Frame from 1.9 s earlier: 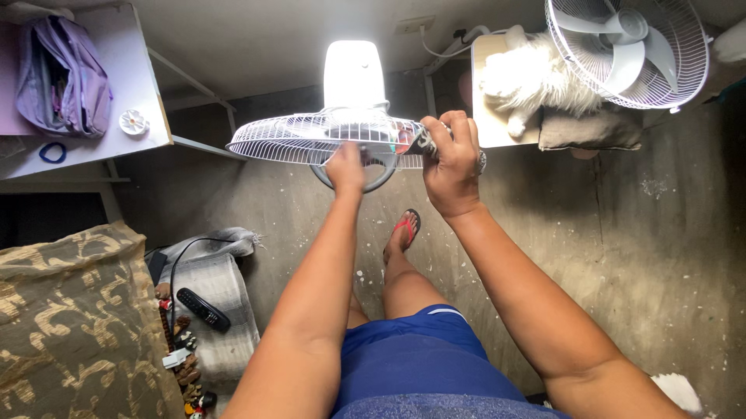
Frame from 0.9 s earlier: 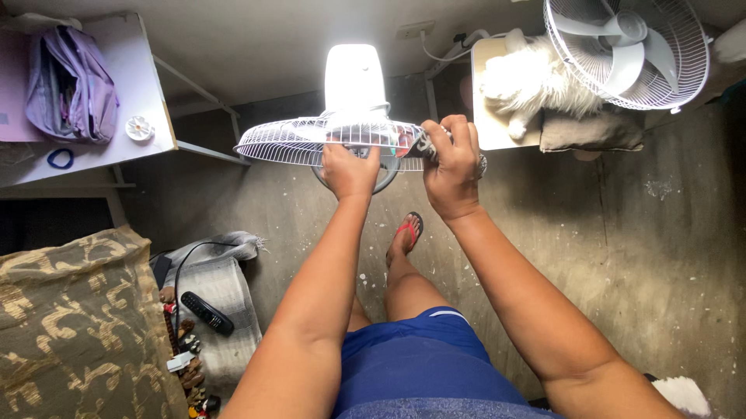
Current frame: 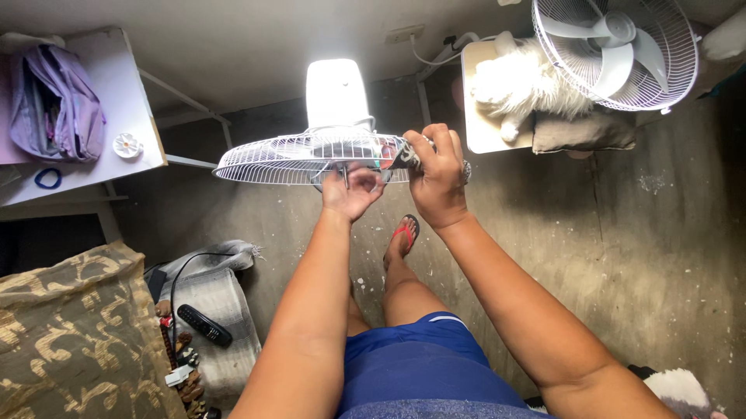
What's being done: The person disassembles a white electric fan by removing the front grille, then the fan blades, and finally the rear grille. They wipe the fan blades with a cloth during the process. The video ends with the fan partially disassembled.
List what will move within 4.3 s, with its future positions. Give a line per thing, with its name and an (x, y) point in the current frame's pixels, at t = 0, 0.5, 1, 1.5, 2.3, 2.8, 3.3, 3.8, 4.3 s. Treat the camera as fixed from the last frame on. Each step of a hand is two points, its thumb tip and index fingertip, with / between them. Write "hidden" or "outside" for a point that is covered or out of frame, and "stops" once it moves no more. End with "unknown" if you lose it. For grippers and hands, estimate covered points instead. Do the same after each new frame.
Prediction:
left hand: (332, 162)/(356, 161) (337, 160)/(344, 163) (344, 163)/(342, 169) (362, 162)/(347, 174) (329, 159)/(354, 164) (363, 159)/(325, 158) (333, 159)/(356, 166) (351, 172)/(341, 176) (359, 167)/(332, 174)

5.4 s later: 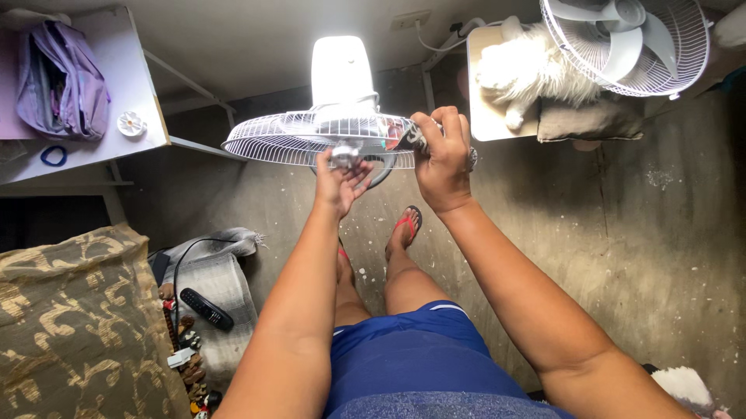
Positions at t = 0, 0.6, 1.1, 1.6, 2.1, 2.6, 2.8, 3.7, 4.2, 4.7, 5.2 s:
white wire rear fan grille: (343, 141) (318, 196) (275, 211) (248, 200) (231, 205) (283, 171) (334, 147) (403, 145) (457, 126) (553, 67) (664, 5)
white plastic lock ring nut: (344, 156) (328, 224) (168, 204) (136, 144) (119, 142) stops
patterned cleaning cloth: (410, 136) (377, 191) (300, 195) (284, 188) (288, 165) (396, 78) (397, 54) (488, 85) (481, 114) (706, 145) (621, 117)
left hand: (331, 150)/(360, 162) (320, 210)/(330, 228) (159, 190)/(177, 226) (112, 131)/(154, 155) (114, 168)/(148, 183) (162, 203)/(196, 181) (193, 182)/(228, 159) (269, 157)/(298, 135) (337, 127)/(360, 111) (418, 71)/(434, 65) (523, 37)/(532, 31)
right hand: (420, 142)/(414, 118) (392, 196)/(375, 170) (313, 204)/(304, 185) (296, 202)/(288, 180) (298, 176)/(293, 160) (395, 88)/(405, 79) (384, 99)/(388, 83) (455, 121)/(465, 73) (453, 117)/(444, 97) outside/(734, 141) (702, 108)/(669, 88)

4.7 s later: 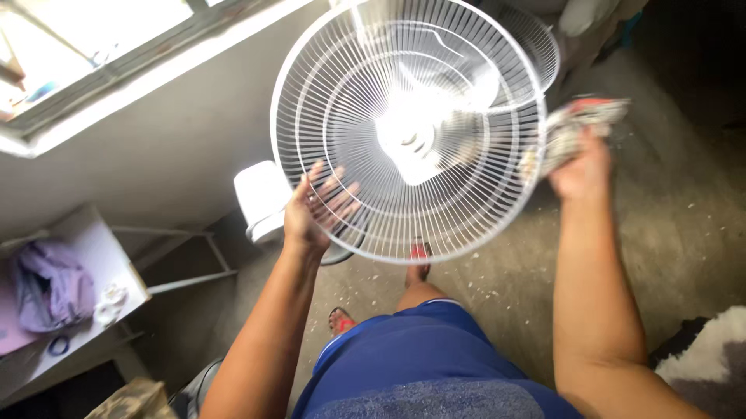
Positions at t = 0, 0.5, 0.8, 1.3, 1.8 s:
white wire rear fan grille: (409, 133) (475, 54) (483, 43) (476, 58) (472, 51)
patterned cleaning cloth: (574, 130) (492, 138) (568, 108) (553, 113) (548, 109)
left hand: (306, 178)/(322, 164) (385, 115)/(392, 107) (405, 93)/(407, 88) (410, 82)/(404, 92) (421, 100)/(393, 84)
right hand: (610, 133)/(593, 120) (546, 111)/(517, 103) (588, 78)/(575, 77) (551, 88)/(557, 87) (557, 86)/(556, 86)

